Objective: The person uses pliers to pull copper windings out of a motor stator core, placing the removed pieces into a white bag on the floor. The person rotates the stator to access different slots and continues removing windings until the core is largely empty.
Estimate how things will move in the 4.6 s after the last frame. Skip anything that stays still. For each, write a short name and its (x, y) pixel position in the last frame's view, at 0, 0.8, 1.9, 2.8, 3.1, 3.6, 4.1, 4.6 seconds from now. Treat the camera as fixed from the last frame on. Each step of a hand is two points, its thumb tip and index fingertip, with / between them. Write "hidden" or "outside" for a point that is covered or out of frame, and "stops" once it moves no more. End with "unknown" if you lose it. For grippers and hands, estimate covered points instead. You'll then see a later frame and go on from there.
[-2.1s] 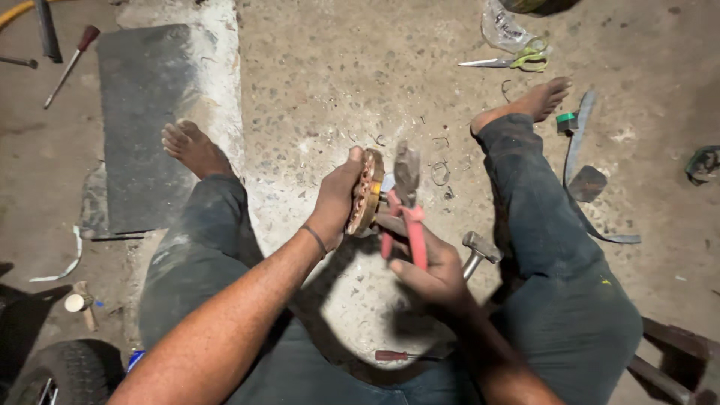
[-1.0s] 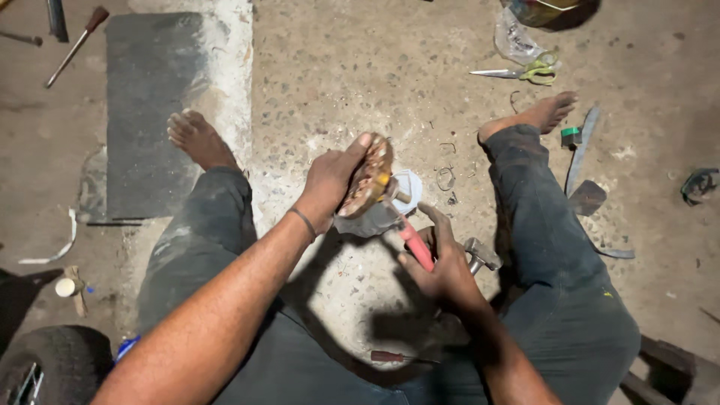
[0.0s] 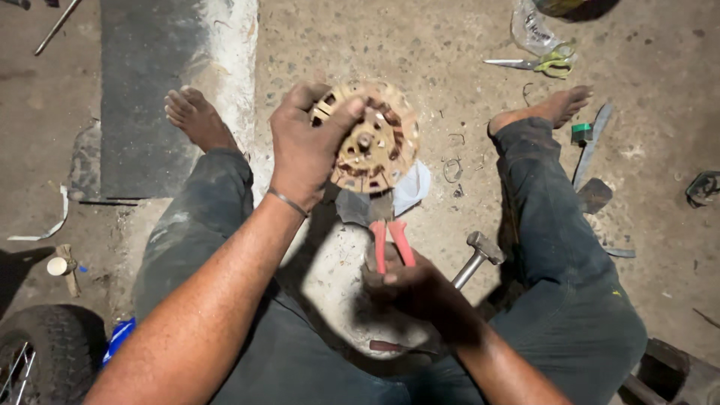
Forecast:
left hand: (359, 105)/(339, 101) (332, 93)/(312, 101) (386, 144)/(378, 154) (356, 120)/(366, 137) (377, 134)/(369, 157) (390, 131)/(379, 150) (400, 144)/(380, 155) (396, 146)/(344, 128)
right hand: (391, 280)/(380, 272) (426, 233)/(436, 216) (429, 239)/(422, 193) (389, 261)/(387, 229) (390, 264)/(397, 245) (392, 261)/(395, 239) (401, 256)/(409, 236) (408, 241)/(414, 228)

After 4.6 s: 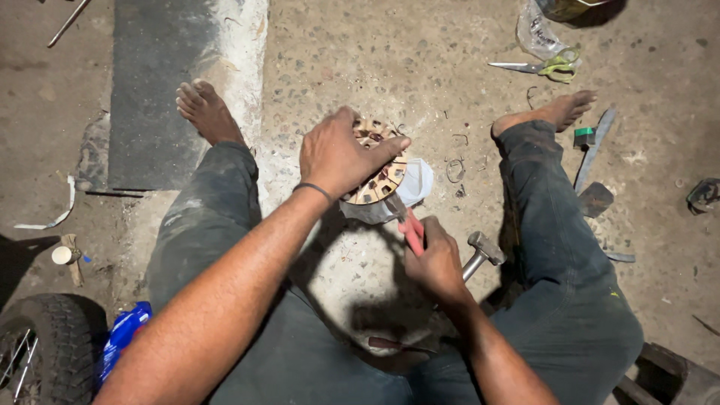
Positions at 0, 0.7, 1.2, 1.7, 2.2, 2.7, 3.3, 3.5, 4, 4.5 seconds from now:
left hand: (403, 147)/(351, 128) (391, 127)/(367, 122) (350, 92)/(320, 100) (362, 105)/(341, 116) (387, 144)/(381, 167) (350, 114)/(354, 142) (394, 147)/(376, 153) (396, 144)/(384, 148) (385, 125)/(365, 129) (384, 114)/(358, 107)
right hand: (411, 241)/(418, 229) (372, 266)/(369, 272) (431, 248)/(434, 229) (435, 242)/(427, 215) (405, 254)/(397, 210) (388, 280)/(372, 242) (394, 266)/(406, 242) (391, 277)/(394, 267) (407, 242)/(417, 231) (395, 247)/(402, 241)

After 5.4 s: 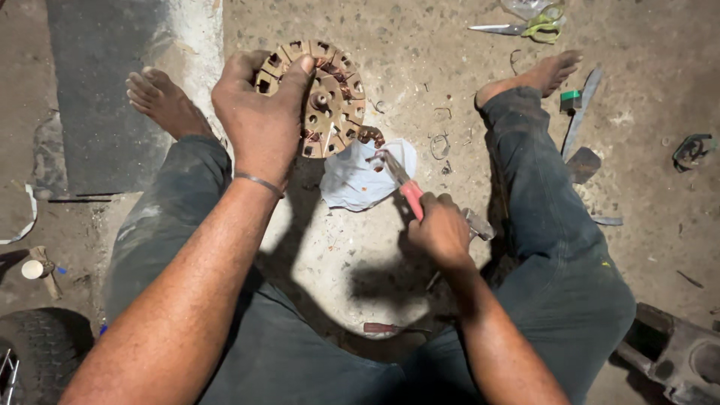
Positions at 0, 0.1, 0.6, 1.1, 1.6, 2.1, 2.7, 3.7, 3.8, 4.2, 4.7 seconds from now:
left hand: (303, 60)/(274, 64) (309, 65)/(278, 65) (355, 107)/(338, 102) (347, 108)/(363, 132) (340, 97)/(351, 113) (358, 109)/(351, 110) (345, 94)/(320, 102) (309, 72)/(280, 70) (312, 77)/(283, 74) (361, 116)/(334, 99) (348, 105)/(354, 129)
right hand: (419, 222)/(425, 203) (416, 228)/(423, 205) (417, 208)/(408, 176) (402, 251)/(382, 194) (381, 247)/(370, 214) (377, 254)/(369, 223) (401, 214)/(408, 186) (415, 232)/(418, 202) (420, 235)/(419, 206) (409, 214)/(399, 175) (394, 253)/(384, 203)

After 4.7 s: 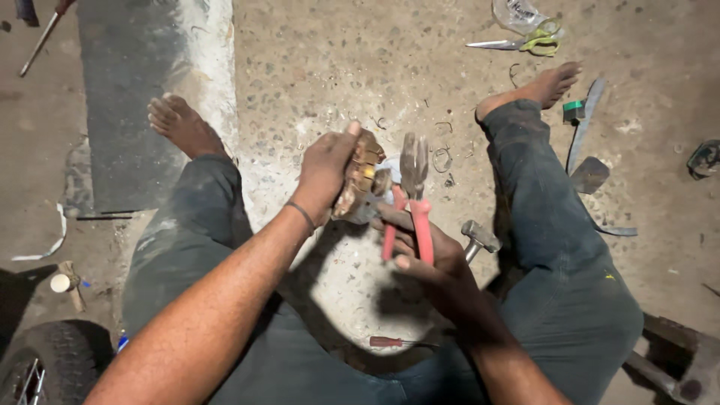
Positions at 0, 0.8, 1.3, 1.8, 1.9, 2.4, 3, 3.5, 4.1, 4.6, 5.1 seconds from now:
left hand: (355, 125)/(361, 147) (361, 125)/(354, 131) (363, 128)/(361, 126) (376, 109)/(351, 81) (362, 107)/(333, 82) (349, 117)/(326, 95) (375, 140)/(380, 148) (340, 120)/(358, 130) (362, 136)/(357, 115) (370, 130)/(360, 136) (390, 151)/(360, 130)
right hand: (400, 267)/(391, 218) (390, 263)/(393, 241) (401, 244)/(411, 231) (409, 233)/(420, 218) (435, 226)/(452, 202) (430, 236)/(428, 214) (406, 254)/(387, 197) (381, 270)/(369, 229) (398, 264)/(388, 247) (419, 245)/(427, 225) (377, 255)/(376, 247)

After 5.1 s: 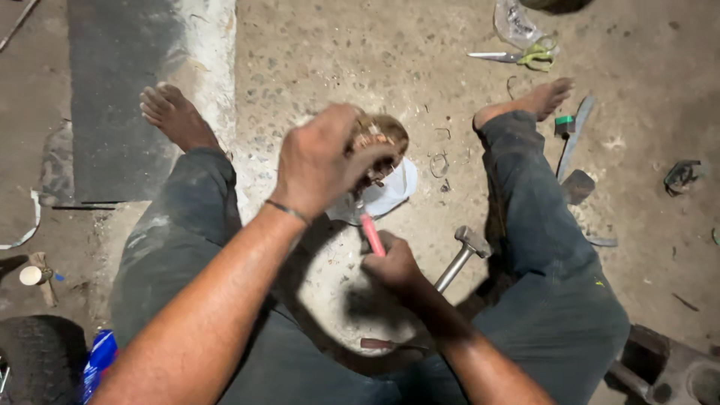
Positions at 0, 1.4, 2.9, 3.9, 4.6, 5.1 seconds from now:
left hand: (390, 154)/(361, 131) (363, 133)/(369, 155) (367, 121)/(354, 135) (349, 109)/(318, 127) (361, 130)/(368, 158) (353, 122)/(352, 143)
right hand: (367, 256)/(366, 248) (383, 273)/(370, 222) (406, 239)/(416, 223) (424, 231)/(425, 204) (385, 283)/(364, 235) (378, 269)/(363, 246)

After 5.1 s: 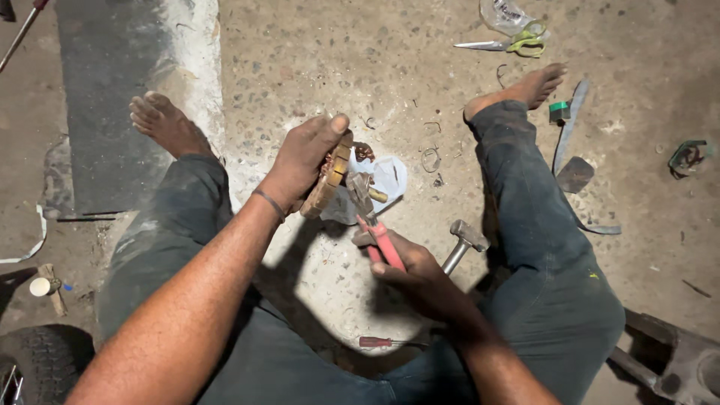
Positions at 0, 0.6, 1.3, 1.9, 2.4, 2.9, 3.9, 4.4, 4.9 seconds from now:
left hand: (342, 123)/(343, 143) (368, 144)/(354, 153) (349, 131)/(353, 154) (395, 142)/(354, 137) (330, 101)/(298, 108) (367, 142)/(339, 148) (319, 122)/(333, 135) (354, 159)/(353, 147) (347, 121)/(360, 139)
right hand: (375, 269)/(361, 246) (384, 272)/(369, 256) (372, 274)/(385, 274) (349, 263)/(357, 265) (425, 239)/(429, 221) (415, 220)/(403, 189) (375, 271)/(354, 235) (376, 272)/(371, 260) (382, 281)/(383, 267)

